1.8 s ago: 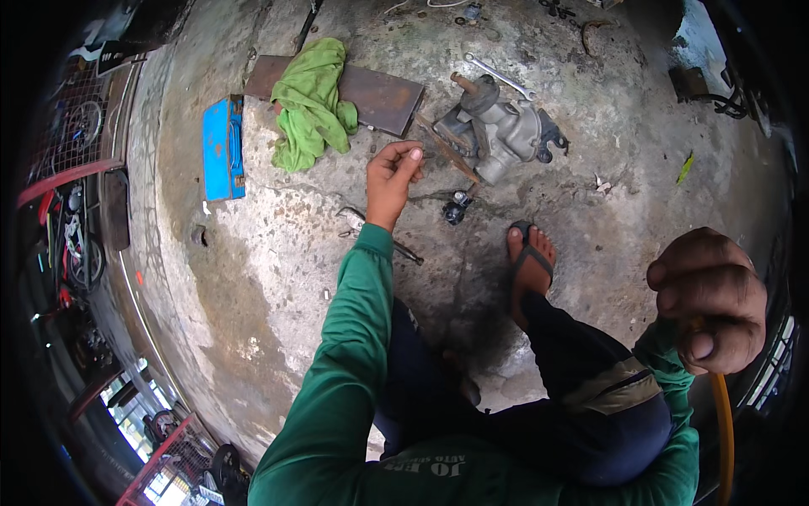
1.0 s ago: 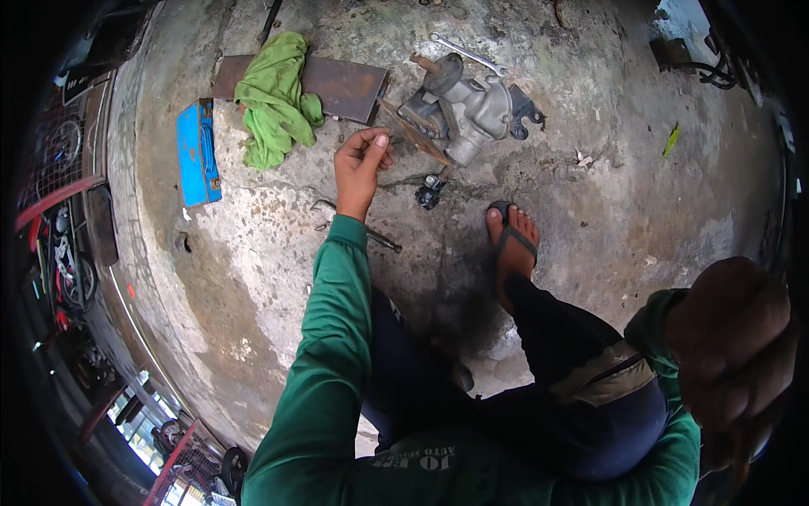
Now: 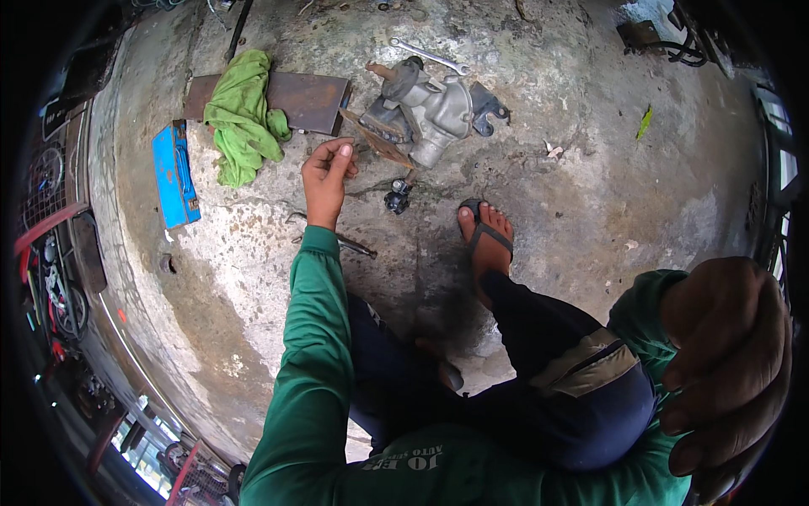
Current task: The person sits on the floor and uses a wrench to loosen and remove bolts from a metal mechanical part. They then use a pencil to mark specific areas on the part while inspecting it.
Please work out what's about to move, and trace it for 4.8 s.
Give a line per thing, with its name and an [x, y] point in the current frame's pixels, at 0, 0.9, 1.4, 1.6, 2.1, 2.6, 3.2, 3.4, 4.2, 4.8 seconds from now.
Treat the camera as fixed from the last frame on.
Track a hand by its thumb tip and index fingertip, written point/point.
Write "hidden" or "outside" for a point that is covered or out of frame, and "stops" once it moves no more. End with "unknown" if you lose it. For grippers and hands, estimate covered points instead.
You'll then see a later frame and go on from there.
silver combination wrench: [430, 56] [430, 56] [430, 56] [430, 56] [421, 52] [487, 72] [517, 140] [530, 137] stops
left hand: [347, 146]/[351, 141] [349, 142]/[356, 139] [365, 151]/[367, 150] [413, 184]/[404, 169] [389, 156]/[356, 124] [368, 119]/[372, 129] [365, 113]/[387, 136] [370, 128]/[381, 137] [358, 116]/[372, 133] [341, 107]/[373, 130]
right hand: [706, 474]/[693, 482] [729, 423]/[719, 396] [716, 189]/[619, 71] [499, 113]/[497, 103] [455, 78]/[442, 67] [493, 111]/[493, 99] [494, 166]/[492, 155] [508, 152]/[501, 151] [529, 145]/[529, 138] [522, 153]/[521, 145]

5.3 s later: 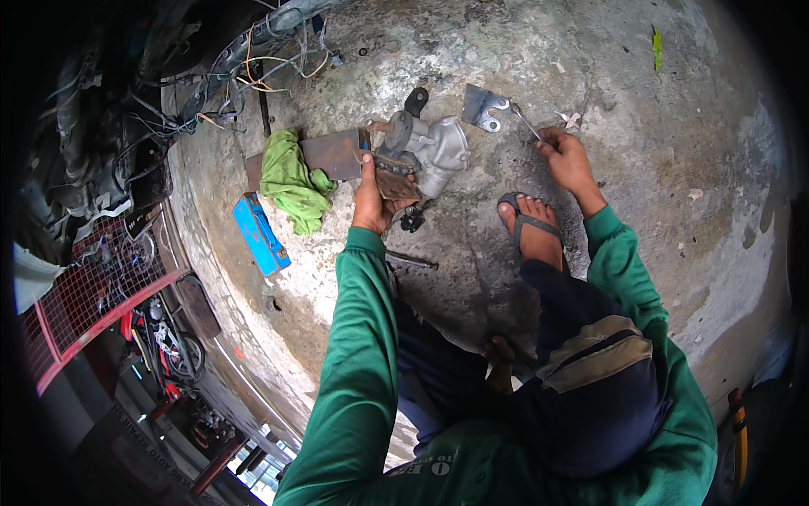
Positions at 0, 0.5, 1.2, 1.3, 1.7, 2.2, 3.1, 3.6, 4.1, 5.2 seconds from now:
metal gearbox with rusty bracket: [418, 152] [421, 150] [421, 151] [421, 151] [422, 150] [436, 148] [447, 149] [449, 151] [448, 150] [452, 157]
silver combination wrench: [530, 125] [526, 124] [526, 125] [527, 125] [526, 124] [530, 122] [393, 132] [380, 164] hidden [402, 160]
left hand: [364, 154]/[399, 163] [364, 154]/[399, 162] [363, 155]/[398, 161] [364, 155]/[398, 161] [364, 155]/[399, 162] [398, 155]/[400, 155] [436, 177]/[377, 150] [437, 172]/[381, 143] [440, 169]/[386, 135] [442, 188]/[387, 149]
right hand: [538, 145]/[539, 137] [535, 142]/[536, 135] [535, 143]/[537, 134] [535, 143]/[537, 134] [534, 144]/[537, 135] [543, 139]/[544, 133] [467, 115]/[449, 116] [449, 120]/[452, 120] [407, 152]/[385, 123] [477, 130]/[484, 128]

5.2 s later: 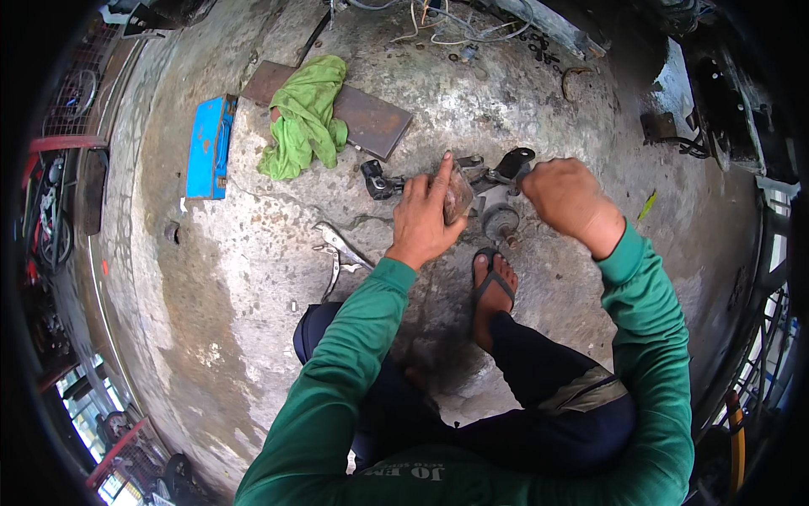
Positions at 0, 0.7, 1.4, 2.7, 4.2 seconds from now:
metal gearbox with rusty bracket: [484, 196] [462, 211] [468, 204] [459, 213] [453, 218]
silver combination wrench: [508, 181] [510, 164] [517, 148] [476, 142] [446, 138]
left hand: [459, 215]/[444, 153] [420, 220]/[416, 168] [432, 191]/[424, 159] [423, 207]/[422, 174] [421, 220]/[420, 185]
right hand: [538, 193]/[538, 194] [518, 178]/[500, 168] [518, 134]/[517, 127] [482, 156]/[472, 148] [443, 137]/[431, 119]

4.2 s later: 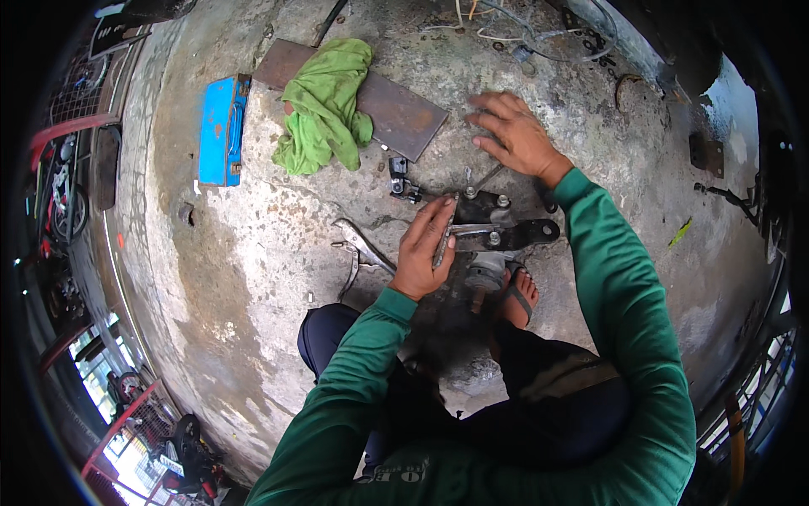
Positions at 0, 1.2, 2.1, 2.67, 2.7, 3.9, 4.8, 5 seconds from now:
metal gearbox with rusty bracket: [484, 240] [463, 248] [471, 251] [470, 264] [470, 263] [462, 256] stops
silver combination wrench: [489, 175] [520, 287] [494, 148] stops
small silver bolt: [470, 192] [470, 192] [470, 192] hidden hidden hidden [458, 209] [458, 209]
left hand: [449, 236]/[452, 201] [423, 262]/[430, 226] [462, 223]/[449, 206] [457, 230]/[443, 219] [458, 228]/[443, 218] [442, 229]/[442, 215] [460, 232]/[460, 216] [454, 224]/[451, 211]
right hand: [482, 140]/[470, 117] [509, 255]/[517, 263] [513, 169]/[516, 147] [480, 247]/[482, 240] [479, 248]/[481, 241] [480, 242]/[482, 237] [483, 245]/[484, 231] [471, 254]/[465, 239]

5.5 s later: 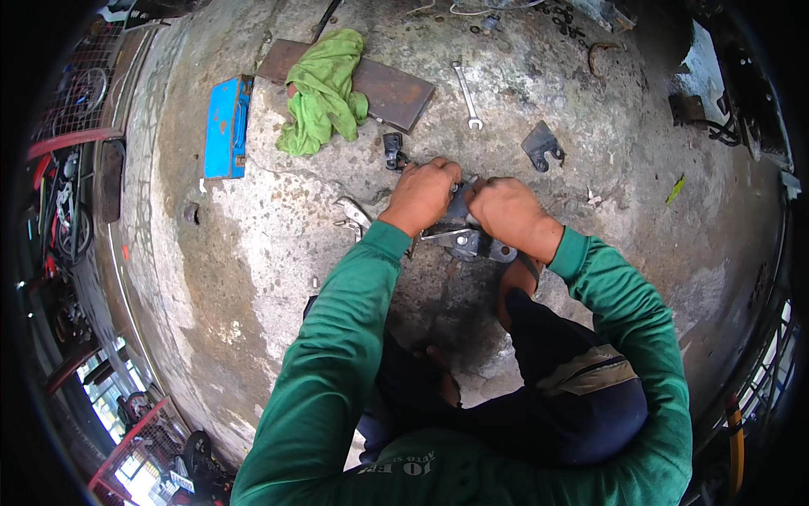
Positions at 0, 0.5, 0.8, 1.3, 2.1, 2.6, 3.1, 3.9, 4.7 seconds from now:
metal gearbox with rusty bracket: [459, 221] [456, 223] [455, 225] [451, 218] [448, 218] [461, 217] [461, 217] [456, 213] [485, 156]
small silver bolt: [455, 187] [454, 184] [454, 182] [439, 158] [440, 175] hidden hidden [459, 41] [459, 41]
left hand: [457, 191]/[453, 179] [443, 192]/[439, 179] [456, 185]/[443, 178] [435, 158]/[438, 150] [440, 170]/[442, 165] [458, 152]/[448, 141] [480, 106]/[470, 98] [419, 253]/[412, 221] [445, 133]/[425, 142]
right hand: [484, 211]/[486, 210] [480, 208]/[482, 205] [472, 211]/[469, 201] [481, 210]/[481, 206] [468, 204]/[470, 199] [500, 184]/[506, 176] [508, 200]/[512, 189] [490, 248]/[480, 235] [501, 97]/[510, 93]

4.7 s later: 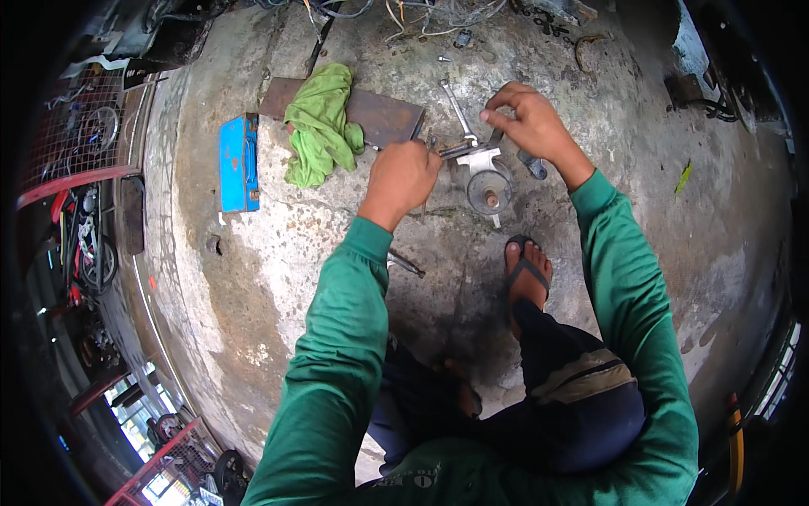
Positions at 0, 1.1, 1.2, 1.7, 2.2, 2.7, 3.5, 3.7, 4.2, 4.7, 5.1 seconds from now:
metal gearbox with rusty bracket: [480, 171] [463, 216] [466, 214] stops
left hand: [434, 156]/[417, 166] [437, 255]/[426, 237] [438, 258]/[428, 244] [436, 257]/[427, 239] [429, 226]/[429, 224] [444, 229]/[423, 213] [444, 226]/[421, 208] [444, 226]/[419, 209] [447, 253]/[430, 213] [437, 254]/[426, 224] [435, 252]/[419, 220]
right hand: [482, 113]/[493, 106] [469, 254]/[474, 242] [473, 253]/[476, 241] [479, 253]/[482, 246] [472, 253]/[476, 245] stops

